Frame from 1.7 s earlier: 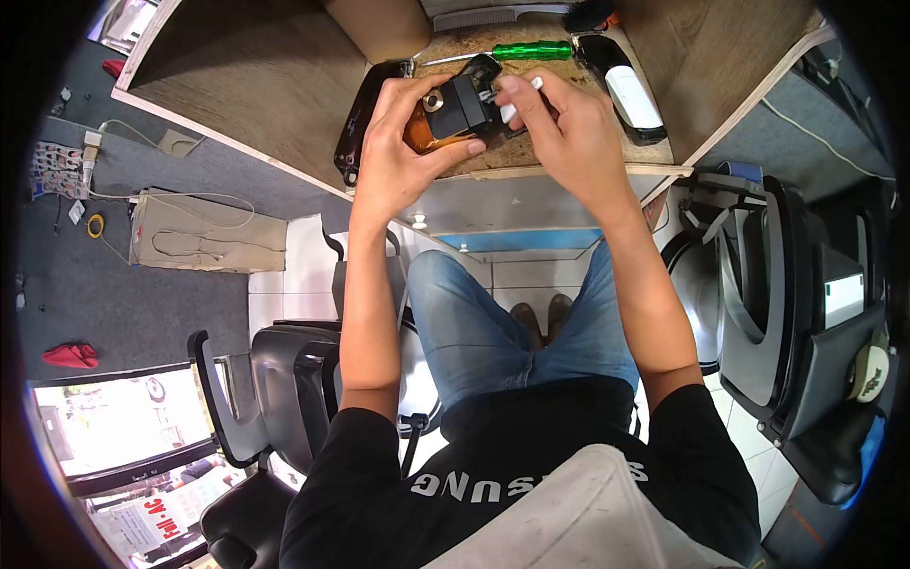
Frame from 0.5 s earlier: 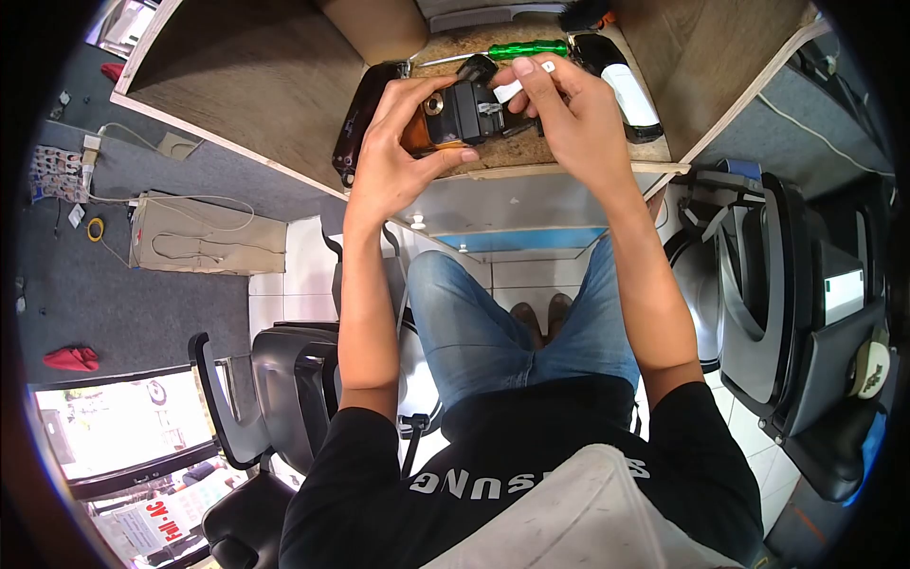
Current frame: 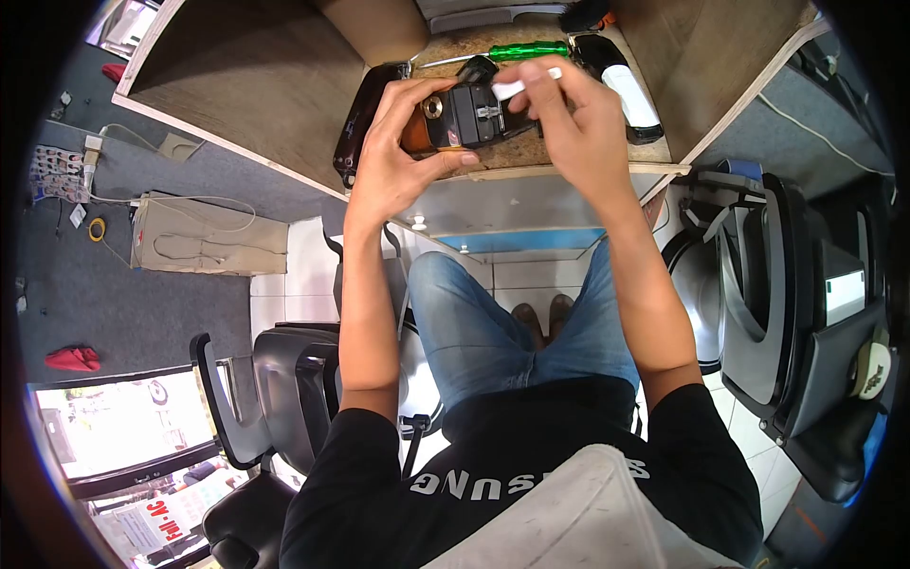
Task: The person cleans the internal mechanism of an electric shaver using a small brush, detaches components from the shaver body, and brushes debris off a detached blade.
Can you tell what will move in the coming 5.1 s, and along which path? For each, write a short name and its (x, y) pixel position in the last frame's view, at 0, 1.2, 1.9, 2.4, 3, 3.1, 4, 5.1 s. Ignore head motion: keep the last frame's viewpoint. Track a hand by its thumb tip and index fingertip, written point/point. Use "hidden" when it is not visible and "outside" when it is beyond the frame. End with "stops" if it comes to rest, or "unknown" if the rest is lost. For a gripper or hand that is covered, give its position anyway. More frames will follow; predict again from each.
small white cleaning brush: (522, 85) (508, 82) (514, 79) (518, 73) (494, 116) (499, 116) (506, 105) (516, 96)
left hand: (477, 161)/(453, 83) (476, 162)/(458, 86) (473, 164)/(460, 89) (471, 163)/(460, 89) (476, 155)/(447, 78) (477, 152)/(444, 79) (466, 130)/(434, 87) (477, 145)/(441, 82)
right hand: (520, 71)/(503, 78) (502, 81)/(490, 71) (509, 65)/(515, 72) (520, 56)/(517, 74) (487, 109)/(492, 110) (493, 105)/(493, 113) (500, 101)/(502, 104) (511, 76)/(510, 95)

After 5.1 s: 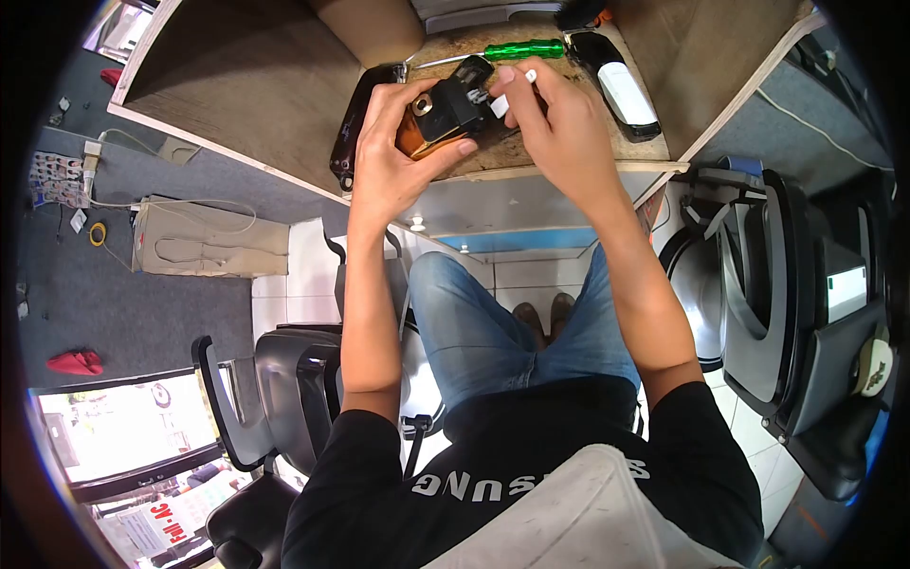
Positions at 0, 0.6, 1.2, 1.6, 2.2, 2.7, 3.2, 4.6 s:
right hand: (505, 75)/(504, 94) (505, 64)/(497, 86) (496, 72)/(490, 92) (498, 77)/(496, 88) (489, 82)/(500, 93) (508, 66)/(512, 92) (504, 66)/(506, 88) (505, 68)/(500, 76)

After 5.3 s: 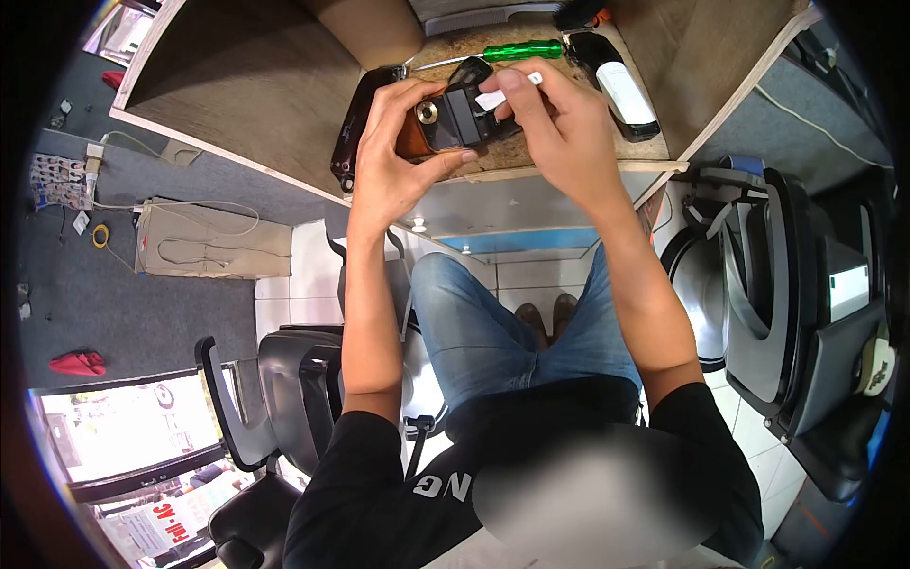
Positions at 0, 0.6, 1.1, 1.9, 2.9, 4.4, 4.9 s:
black and orange electric shaver body: (445, 119) (442, 120) (443, 119) (435, 123) (419, 109) (427, 115) (431, 115)
small white cleaning brush: (506, 92) (509, 76) (486, 68) (469, 110) (484, 106) (505, 70) (493, 76)
left hand: (470, 156)/(440, 84) (459, 147)/(432, 83) (449, 148)/(437, 88) (462, 145)/(435, 83) (443, 118)/(404, 79) (462, 136)/(419, 76) (467, 139)/(424, 79)
right hand: (505, 72)/(496, 81) (503, 68)/(491, 73) (471, 74)/(474, 77) (455, 119)/(469, 114) (481, 104)/(472, 101) (488, 45)/(500, 79) (474, 71)/(496, 92)

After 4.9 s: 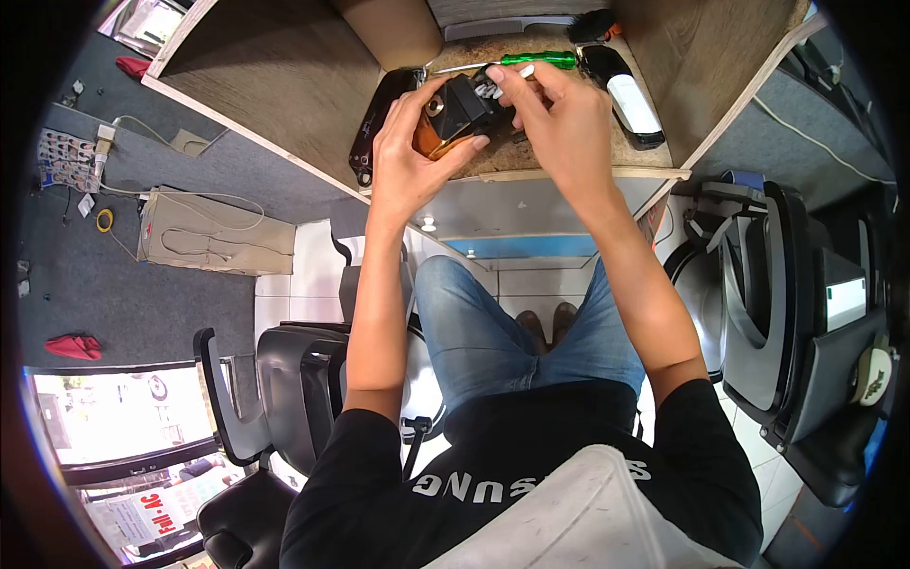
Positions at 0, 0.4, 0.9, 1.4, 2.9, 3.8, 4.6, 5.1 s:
small white cleaning brush: (512, 81) (508, 94) (521, 89) (512, 88) (522, 81) (504, 85) (504, 98) (522, 120)
right hand: (495, 76)/(513, 97) (491, 97)/(497, 86) (510, 82)/(517, 80) (499, 87)/(506, 83) (512, 65)/(511, 81) (488, 78)/(501, 80) (488, 93)/(498, 92) (505, 109)/(507, 109)

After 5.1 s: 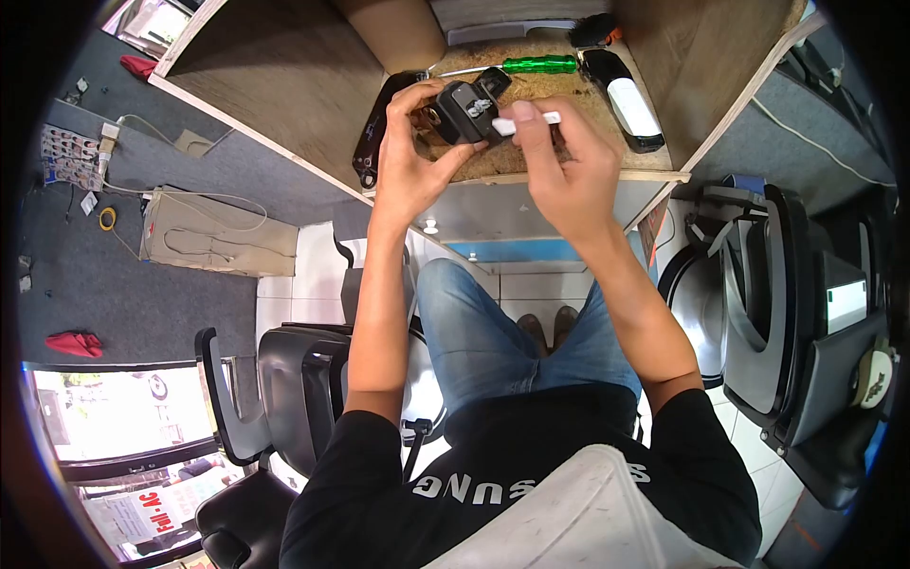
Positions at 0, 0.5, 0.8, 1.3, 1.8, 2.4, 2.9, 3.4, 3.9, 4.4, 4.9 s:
black and orange electric shaver body: (454, 115) (456, 114) (453, 114) (456, 117) (452, 118) (455, 118) (457, 117) (461, 116) (455, 114) (456, 111) (430, 103)
small white cleaning brush: (523, 122) (532, 114) (542, 106) (509, 87) (490, 88) (488, 80) (502, 79) (510, 80) (532, 100) (521, 111) (606, 94)
right hand: (506, 112)/(508, 112) (520, 106)/(520, 106) (534, 89)/(527, 97) (507, 72)/(499, 81) (482, 73)/(485, 80) (473, 76)/(480, 75) (487, 74)/(501, 85) (494, 71)/(506, 82) (519, 83)/(520, 97) (510, 92)/(519, 106) (624, 56)/(590, 84)

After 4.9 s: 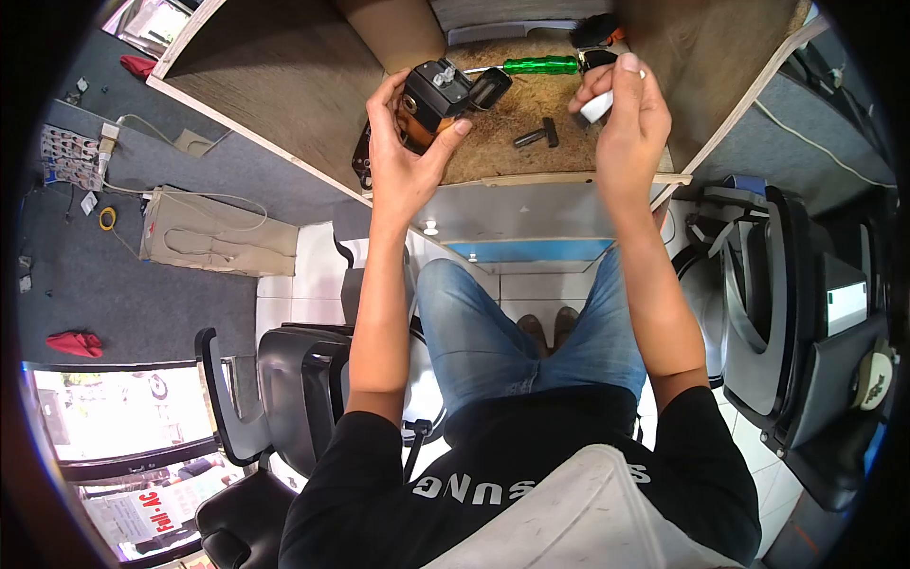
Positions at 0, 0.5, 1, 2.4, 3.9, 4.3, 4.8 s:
small white cleaning brush: (609, 97) (552, 120) hidden (531, 112) (513, 131) (530, 108) (531, 119)
small black T-shaped shaver part: (537, 135) (537, 135) (556, 122) hidden hidden hidden hidden
right hand: (626, 58)/(592, 86) (543, 134)/(539, 122) (525, 123)/(531, 114) (524, 118)/(525, 114) (506, 131)/(511, 127) (516, 122)/(519, 120) (522, 123)/(524, 122)

